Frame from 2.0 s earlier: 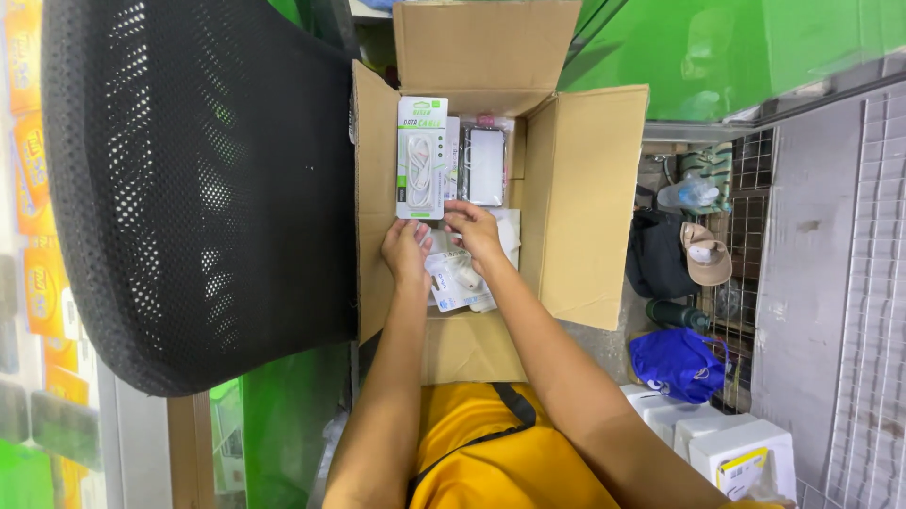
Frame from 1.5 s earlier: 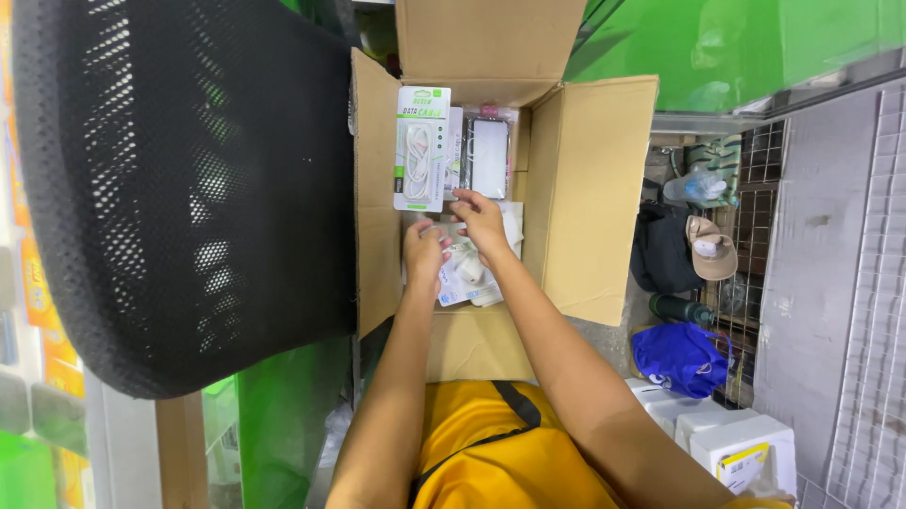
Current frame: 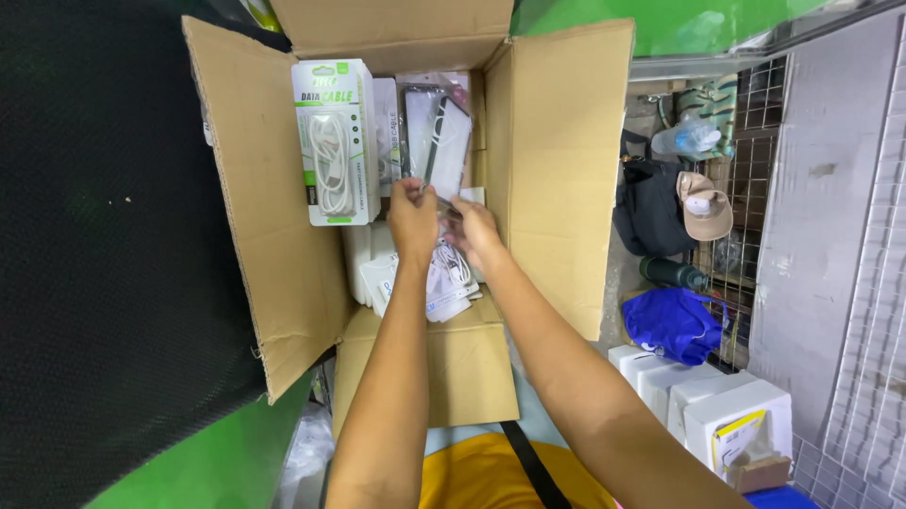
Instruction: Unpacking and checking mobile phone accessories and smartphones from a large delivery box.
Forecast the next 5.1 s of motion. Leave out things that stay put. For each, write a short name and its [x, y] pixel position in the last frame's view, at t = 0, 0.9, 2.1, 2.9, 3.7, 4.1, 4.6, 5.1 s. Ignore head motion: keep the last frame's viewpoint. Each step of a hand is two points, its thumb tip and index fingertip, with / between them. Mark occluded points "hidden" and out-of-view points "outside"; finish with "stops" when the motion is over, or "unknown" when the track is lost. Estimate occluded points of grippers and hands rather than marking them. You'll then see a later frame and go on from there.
stack of plastic-wrapped phone cases: [439, 146] [439, 145] [441, 144] [450, 182] [423, 265] [394, 271] [374, 276] [372, 274]
left hand: [429, 188]/[418, 184] [424, 197]/[418, 196] [417, 181]/[426, 191] [442, 230]/[442, 237] [420, 346]/[389, 307] [370, 339]/[367, 318] [371, 358]/[358, 341] [376, 352]/[351, 314]
right hand: [455, 199]/[452, 205] [453, 194]/[461, 183] [450, 168]/[450, 171] [464, 215]/[484, 218] [446, 325]/[468, 303] [381, 370]/[407, 342] [373, 359]/[396, 328] [404, 333]/[398, 316]

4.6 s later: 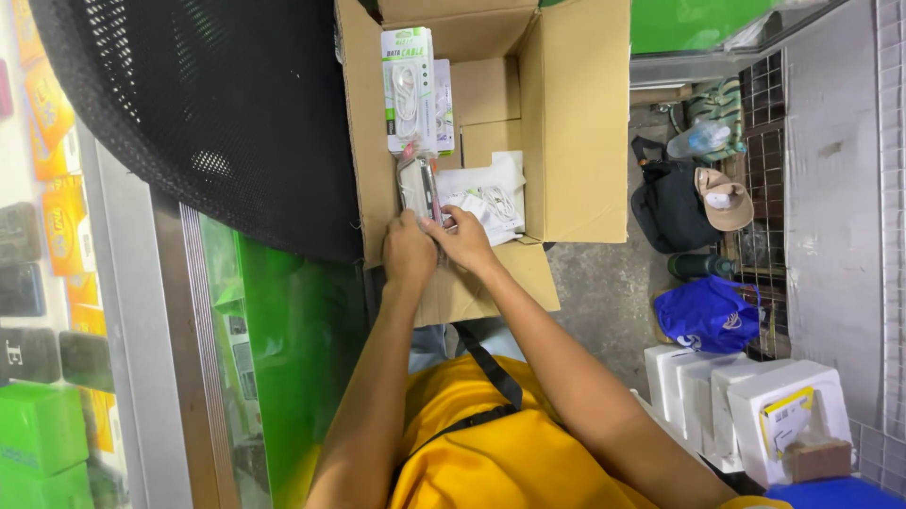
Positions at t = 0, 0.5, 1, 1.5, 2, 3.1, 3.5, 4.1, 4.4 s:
white charger blister pack: [481, 209] [481, 209] [484, 207] [478, 207] [470, 200] [500, 143] [479, 115] [476, 104] [473, 99]
left hand: [423, 225]/[412, 216] [427, 221]/[408, 186] [478, 214]/[471, 210] [484, 225]/[474, 216] [476, 224]/[466, 225] [510, 154]/[511, 162] [476, 133]/[473, 137] [469, 116]/[468, 122] [468, 115]/[469, 117]
right hand: [425, 223]/[441, 210] [446, 223]/[441, 214] [507, 208]/[516, 197] [506, 208]/[500, 217] [506, 191]/[511, 203] [522, 148]/[525, 154] [512, 142]/[509, 146] [500, 125]/[501, 126] [491, 123]/[489, 123]

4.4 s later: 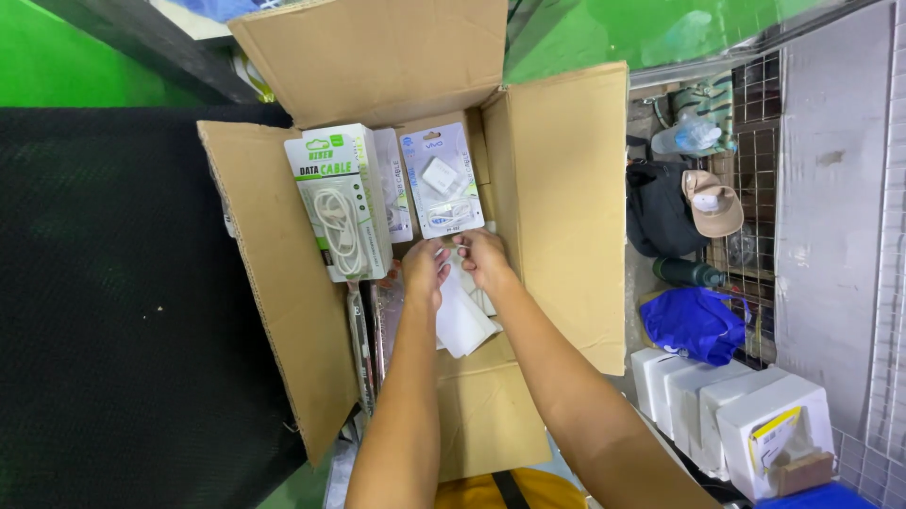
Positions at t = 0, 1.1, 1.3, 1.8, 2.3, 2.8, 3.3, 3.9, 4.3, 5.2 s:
black phone case in red-tagged bag: hidden hidden hidden hidden hidden [393, 382] [374, 402] [413, 446] [460, 366] [436, 212]
left hand: [436, 242]/[438, 239] [453, 239]/[431, 221] [457, 249]/[439, 231] [481, 260]/[471, 247] [524, 291]/[522, 278] [397, 378]/[376, 349] [366, 389]/[360, 386] [388, 371]/[380, 366] [435, 373]/[427, 347] [431, 266]/[430, 261]
right hand: [465, 233]/[463, 233] [453, 225]/[459, 206] [458, 231]/[459, 219] [508, 251]/[500, 241] [543, 278]/[533, 268] [479, 339]/[469, 326] [434, 370]/[427, 367] [444, 408]/[436, 393] [495, 340]/[492, 323] [468, 246]/[470, 232]

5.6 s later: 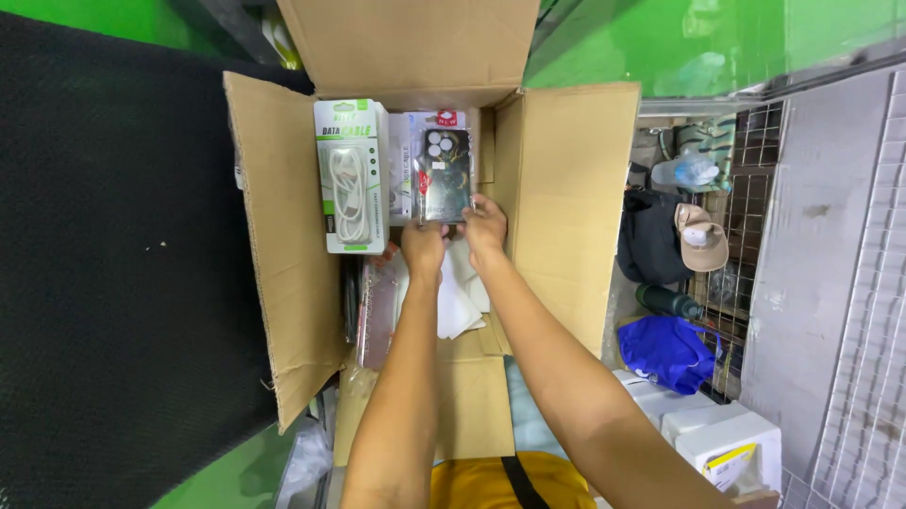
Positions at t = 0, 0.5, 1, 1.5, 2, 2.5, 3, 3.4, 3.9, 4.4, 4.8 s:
black phone case in red-tagged bag: [444, 173] [438, 165] [438, 176] [426, 246] stops
purple phone case in orange-tagged bag: [377, 314] [377, 314] [377, 314] [378, 309] [379, 304] [387, 297] [429, 259] [435, 254] [458, 224] [463, 235] [462, 218]
left hand: [437, 221]/[435, 216] [434, 214]/[435, 215] [443, 219]/[430, 207] [380, 305]/[377, 291] [364, 357]/[345, 351] [383, 370]/[360, 361] [405, 331]/[399, 322] [412, 324]/[407, 309] [404, 323]/[394, 300] [411, 329]/[406, 315] [413, 307]/[418, 302]
right hand: [465, 208]/[471, 196] [452, 204]/[463, 178] [451, 214]/[459, 193] [409, 282]/[405, 275] [395, 317]/[388, 313] [408, 334]/[401, 332] [435, 332]/[432, 331] [447, 324]/[442, 319] [453, 306]/[448, 306] [471, 300]/[466, 303] [453, 298]/[451, 295]

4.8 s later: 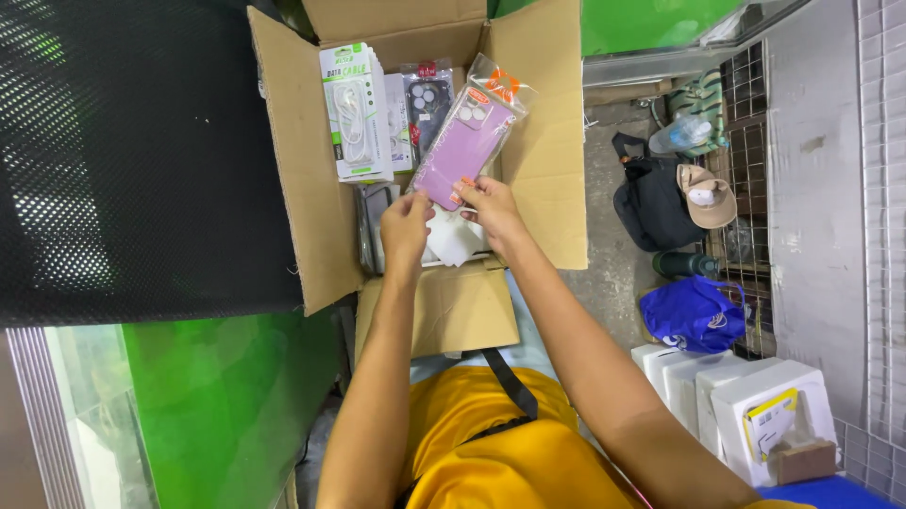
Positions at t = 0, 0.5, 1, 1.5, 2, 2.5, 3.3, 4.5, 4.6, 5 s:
purple phone case in orange-tagged bag: [463, 146] [452, 139] [413, 130] [436, 140] [441, 126] [439, 104] [435, 91] [434, 114] stops
green phone case with handwritten label: hidden hidden hidden hidden hidden hidden hidden [380, 207] [379, 212] [379, 227]
left hand: [423, 192]/[427, 196] [419, 182]/[424, 180] [413, 184]/[415, 180] [426, 188]/[429, 186] [425, 179]/[425, 178] [431, 154]/[429, 151] [424, 129]/[436, 128] [394, 219]/[385, 212] [389, 237]/[381, 229] [398, 259]/[391, 250]
right hand: [457, 184]/[456, 186] [450, 178]/[450, 185] [451, 193]/[448, 190] [455, 189]/[453, 186] [460, 169]/[462, 166] [454, 140]/[459, 139] [448, 125]/[459, 108] [419, 212]/[418, 214] [418, 225]/[418, 226] [405, 257]/[408, 255]

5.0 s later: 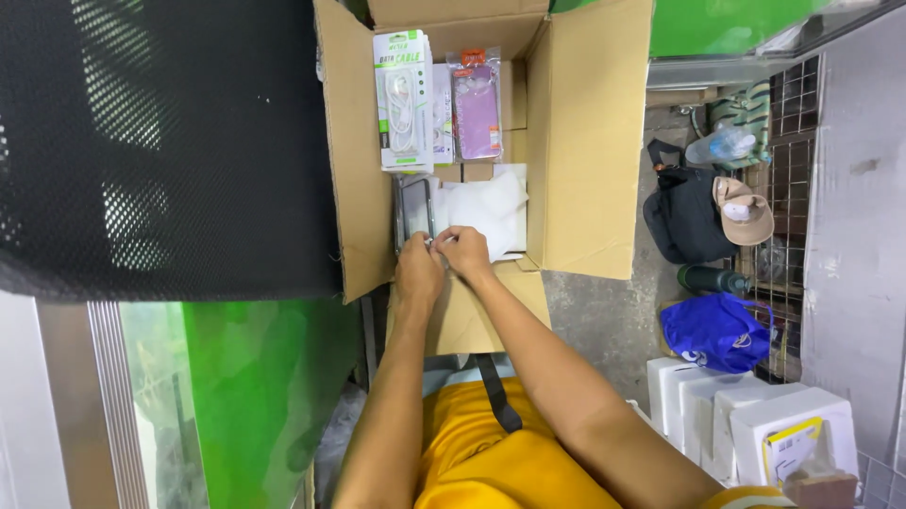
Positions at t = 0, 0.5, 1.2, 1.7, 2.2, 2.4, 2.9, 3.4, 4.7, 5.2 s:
green phone case with handwritten label: [415, 212] [425, 219] [499, 196] [484, 165] [473, 133] [470, 130] [476, 97] [474, 95] [473, 88] [474, 79]
left hand: [432, 246]/[426, 236] [453, 257]/[437, 246] [492, 237]/[478, 230] [452, 203]/[455, 204] [457, 188]/[456, 186] [458, 178]/[456, 181] [463, 147]/[455, 140] [467, 145]/[461, 145] [465, 150]/[443, 118] [474, 106]/[457, 67]
right hand: [437, 244]/[440, 243] [448, 233]/[451, 235] [492, 209]/[495, 214] [498, 198]/[499, 199] [495, 187]/[497, 180] [493, 175]/[496, 171] [494, 145]/[497, 141] [494, 140]/[505, 128] [488, 126]/[495, 130] [486, 116]/[496, 119]

